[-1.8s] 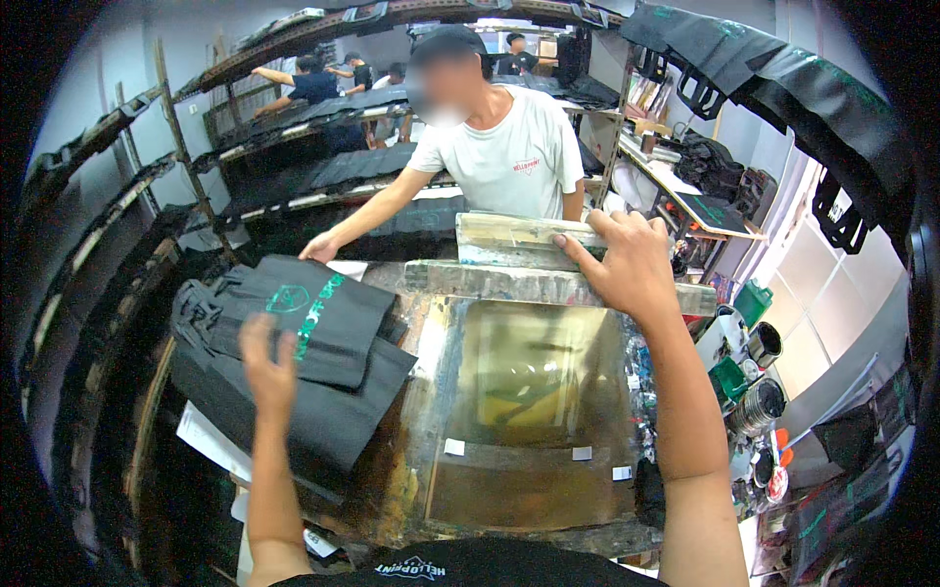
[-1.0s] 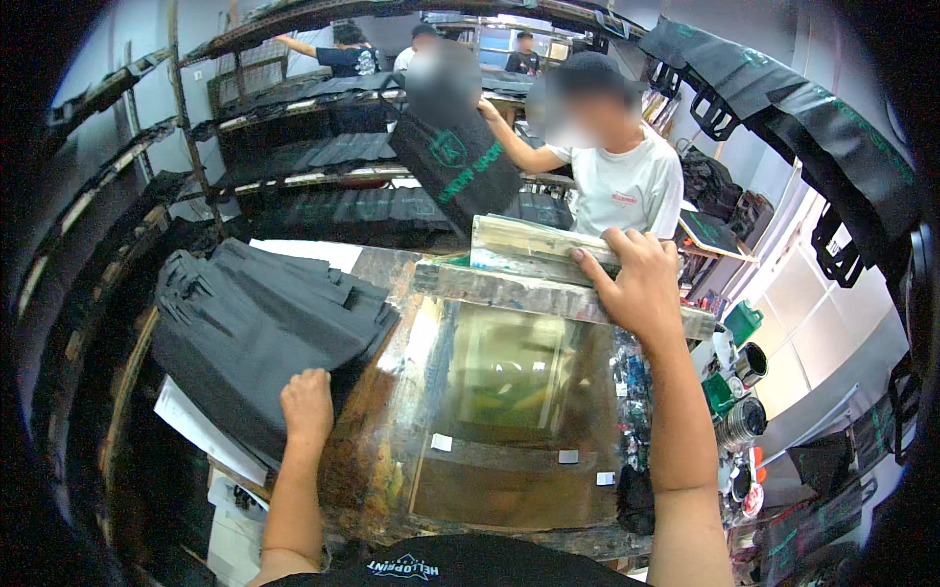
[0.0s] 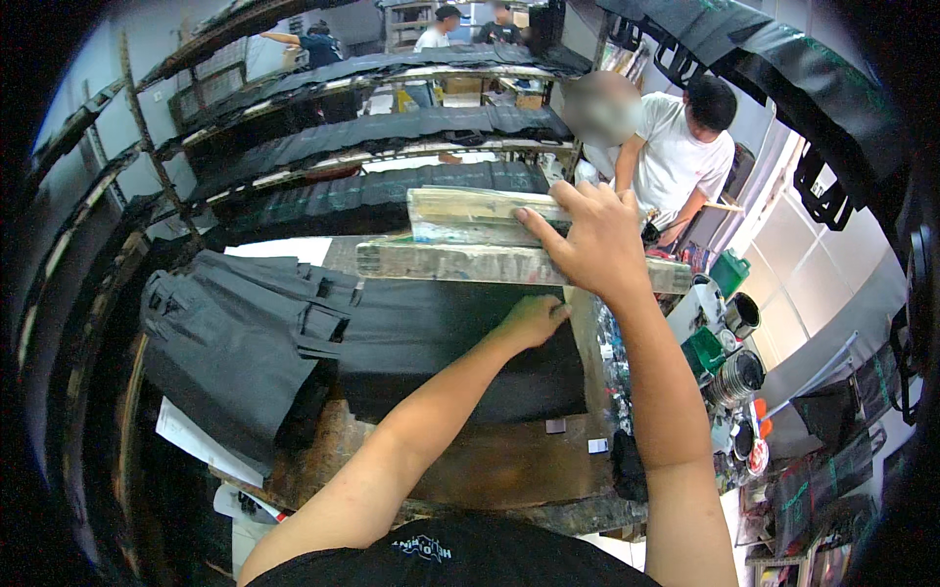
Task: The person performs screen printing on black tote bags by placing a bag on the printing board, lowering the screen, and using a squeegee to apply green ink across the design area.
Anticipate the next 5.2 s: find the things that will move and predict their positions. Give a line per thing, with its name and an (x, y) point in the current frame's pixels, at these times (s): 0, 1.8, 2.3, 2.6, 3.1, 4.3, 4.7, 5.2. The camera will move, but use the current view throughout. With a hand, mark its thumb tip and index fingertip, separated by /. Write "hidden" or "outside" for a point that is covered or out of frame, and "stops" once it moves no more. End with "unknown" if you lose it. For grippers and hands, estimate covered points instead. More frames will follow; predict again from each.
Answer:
wooden squeegee: (507, 217) (487, 200) (494, 335) (493, 377) (496, 402) (497, 261) stops
screen printing frame with green mesh: (514, 266) (514, 243) (507, 317) (500, 339) stops
black tote bag: (463, 352) (507, 355) (492, 409) stops
left hand: (562, 318)/(552, 312) (526, 422)/(516, 379) (423, 384)/(396, 347) (436, 442)/(392, 395) (444, 453)/(395, 399) (438, 453)/(400, 411) (436, 410)/(406, 362) (497, 261)/(467, 251)
right hand: (523, 216)/(562, 210) (519, 182)/(554, 172) (525, 346)/(545, 317) (539, 391)/(531, 359) (539, 419)/(538, 388) (527, 275)/(523, 242) (526, 269)/(521, 243) (522, 260)/(516, 246)

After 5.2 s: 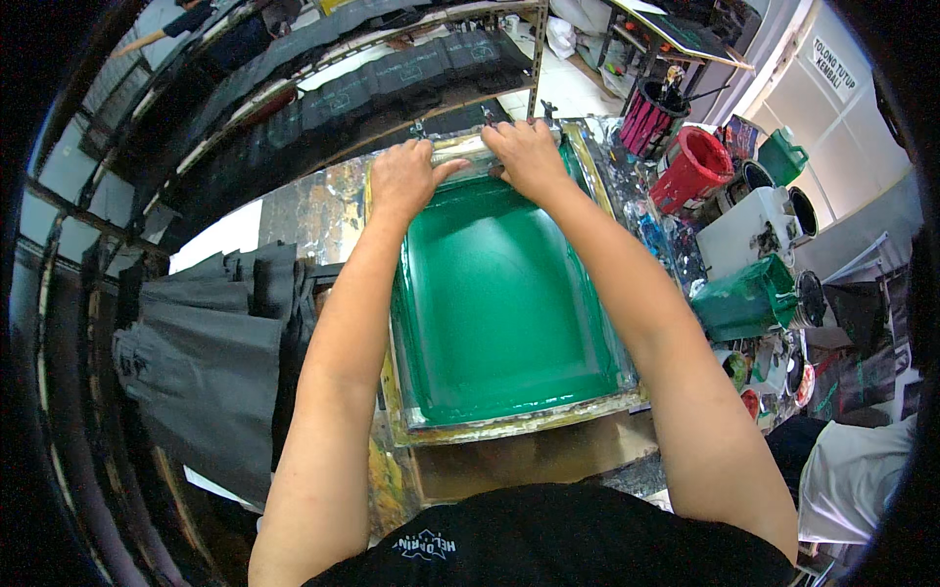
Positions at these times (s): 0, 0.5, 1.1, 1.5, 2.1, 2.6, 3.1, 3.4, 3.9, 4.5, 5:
wooden squeegee: (461, 157) (487, 271) (509, 387) (504, 387) (480, 372) (444, 245) (425, 122) (413, 98) (414, 75) (417, 98) (415, 142)
screen printing frame with green mesh: (499, 286) (499, 286) (499, 286) (503, 274) (493, 273) (496, 267) (475, 176) (471, 163) (483, 150) (490, 167) (485, 195)
black tote bag: (495, 434) (495, 434) (495, 434) (495, 434) (495, 434) (495, 434) (522, 312) (452, 323) (239, 306) (214, 305) (214, 305)
black tote bag: hidden hidden hidden hidden hidden hidden hidden hidden hidden (230, 412) (210, 407)
left hand: (467, 165)/(423, 160) (490, 284)/(443, 278) (506, 417)/(465, 379) (445, 427)/(399, 394) (405, 421)/(331, 380) (411, 376)/(345, 351) (407, 374)/(386, 338) (276, 293)/(280, 257) (124, 299)/(125, 274) (195, 343)/(174, 335) (267, 384)/(261, 386)
right hand: (503, 153)/(490, 136) (532, 263)/(521, 248) (563, 376)/(554, 370) (546, 393)/(539, 370) (536, 386)/(550, 325) (473, 257)/(563, 185) (438, 119)/(533, 55) (439, 76)/(533, 27) (463, 53)/(566, 14) (477, 80)/(576, 46) (465, 130)/(559, 85)

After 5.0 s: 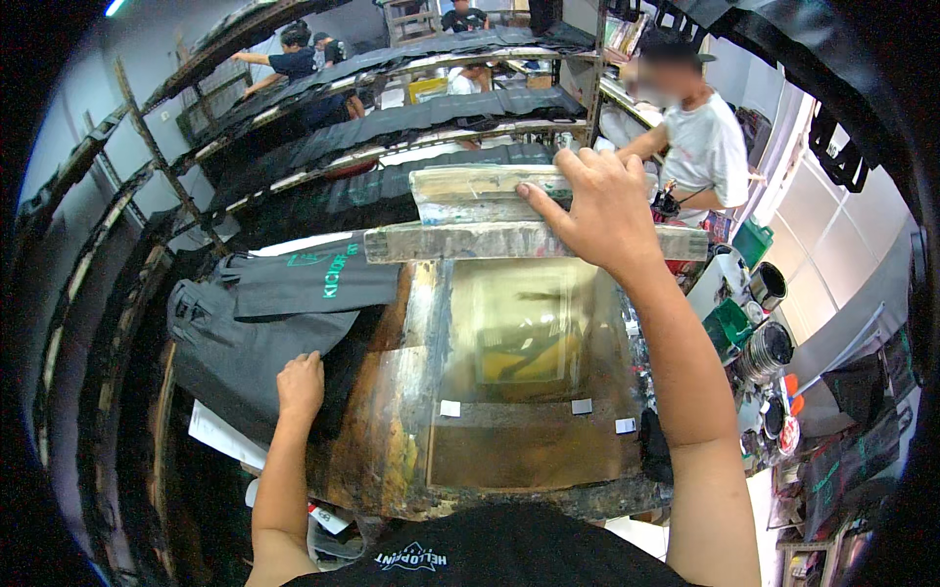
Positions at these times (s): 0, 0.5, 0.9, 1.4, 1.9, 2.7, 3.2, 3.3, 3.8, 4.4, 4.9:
black tote bag: (264, 360) (260, 356) (266, 346) (329, 349) (387, 344) (490, 331) (478, 342) stops
black tote bag: hidden hidden hidden hidden (378, 428) (460, 435) (460, 435) (455, 434) (452, 437) (447, 434) (298, 313)
left hand: (322, 362)/(314, 363) (315, 358)/(310, 367) (326, 360)/(321, 368) (409, 361)/(409, 364) (485, 343)/(482, 345) (501, 370)/(481, 338) (358, 395)/(311, 386) (353, 391)/(308, 386) (350, 389)/(327, 384) (346, 354)/(338, 363) (213, 287)/(211, 303)

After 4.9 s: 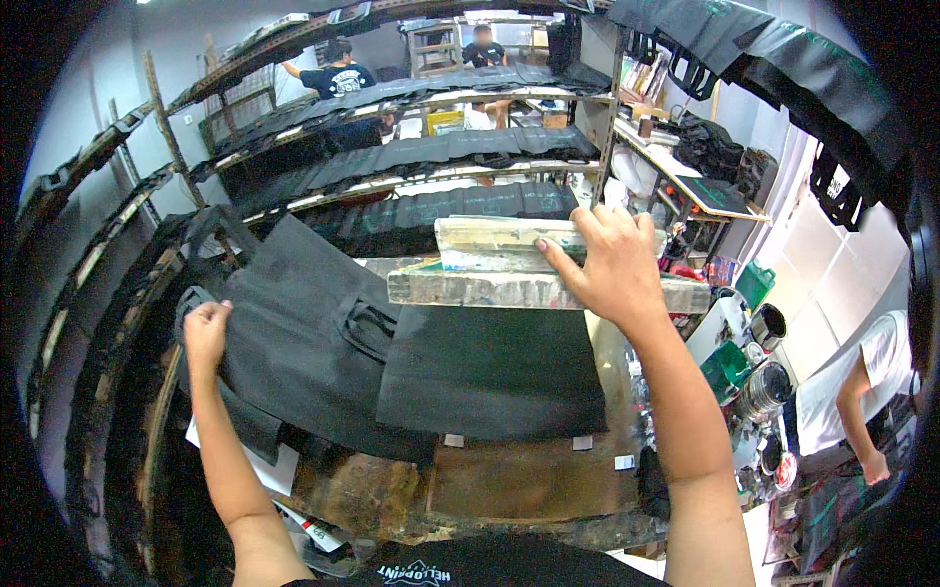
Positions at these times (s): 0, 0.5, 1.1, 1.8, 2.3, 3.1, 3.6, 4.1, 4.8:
wooden squeegee: (526, 244) (526, 245) (523, 241) (508, 202) (506, 208) (517, 382) (538, 363) (513, 411) (511, 280)
screen printing frame with green mesh: (543, 289) (546, 291) (543, 287) (533, 251) (529, 247) (526, 342) (538, 361) (533, 358) (527, 374)
black tote bag: (492, 370) (492, 370) (501, 370) (521, 368) (536, 366) hidden hidden hidden hidden
black tote bag: (308, 338) (293, 375) stops
left hand: (226, 303)/(222, 319) (217, 311)/(194, 296) (533, 419)/(523, 387) unknown
right hand: (545, 247)/(582, 235) (546, 242)/(585, 233) (545, 240)/(581, 222) (539, 195)/(575, 185) (528, 190)/(557, 171) (562, 401)/(558, 362) (582, 386)/(583, 344) (557, 431)/(556, 397) (537, 295)/(533, 263)

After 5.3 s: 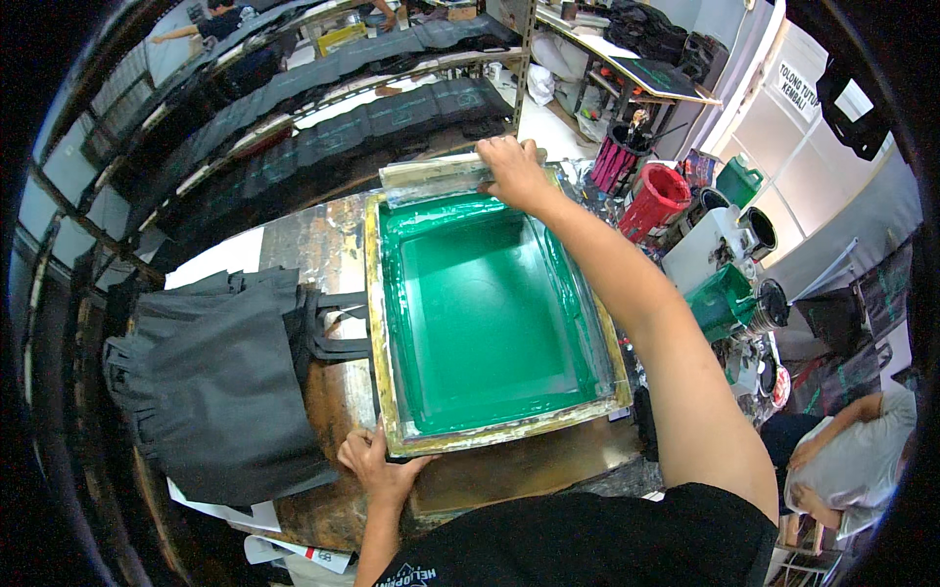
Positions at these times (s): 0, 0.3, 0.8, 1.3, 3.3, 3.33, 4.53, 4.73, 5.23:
wooden squeegee: (448, 178) (457, 188) (450, 202) (457, 205) (490, 398) (490, 394) (445, 191) stops
screen printing frame with green mesh: (488, 311) (493, 308) (486, 311) (486, 311) (488, 299) (489, 298) (491, 249) (488, 246) (483, 243)
black tote bag: hidden hidden hidden hidden hidden hidden (433, 312) (330, 322) (258, 335)
left hand: (434, 456)/(386, 428) (437, 456)/(386, 435) (428, 430)/(360, 376) (449, 211)/(418, 203) (426, 446)/(374, 409) (422, 443)/(368, 404) (263, 300)/(263, 270) (169, 305)/(171, 273) (144, 353)/(132, 344)
right hand: (485, 189)/(481, 153) (494, 186)/(488, 166) (490, 194)/(481, 179) (495, 198)/(482, 186) (510, 419)/(540, 379) (510, 415)/(542, 374) (475, 191)/(540, 160) (479, 189)/(543, 163) (486, 180)/(557, 164)

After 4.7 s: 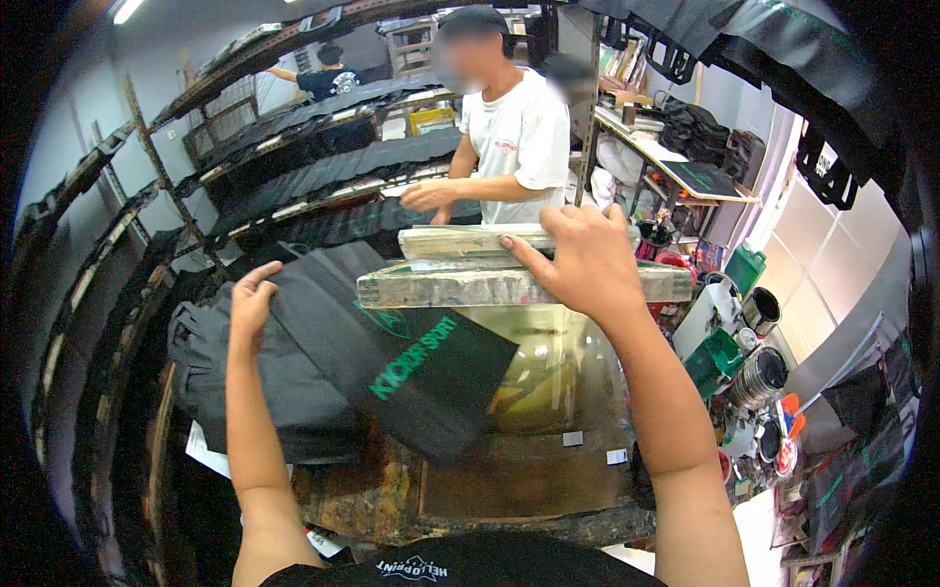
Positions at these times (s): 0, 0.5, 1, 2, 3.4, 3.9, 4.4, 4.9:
wooden squeegee: (496, 242) (494, 241) (500, 231) (497, 225) (481, 233) (492, 230) (506, 381) (506, 410)
screen printing frame with green mesh: (517, 285) (514, 282) (490, 277) (515, 267) (518, 263) (514, 269) (519, 353) (516, 360)
black tote bag: (394, 345) (325, 347) (316, 255) (316, 255) hidden hidden hidden hidden
black tote bag: (272, 404) (272, 404) (266, 384) (260, 373) (518, 366) (514, 367) hidden hidden
left hand: (271, 288)/(280, 266) (218, 325)/(209, 314) (291, 408)/(269, 387) (309, 408)/(310, 367) (600, 455)/(589, 401) (570, 424)/(545, 376) (456, 448)/(418, 407) (460, 468)/(413, 420)
right hand: (512, 244)/(554, 236) (516, 239)/(561, 236) (529, 234)/(572, 230) (515, 223)/(564, 222) (507, 205)/(557, 212) (513, 226)/(560, 220) (550, 394)/(550, 363) (553, 420)/(547, 388)

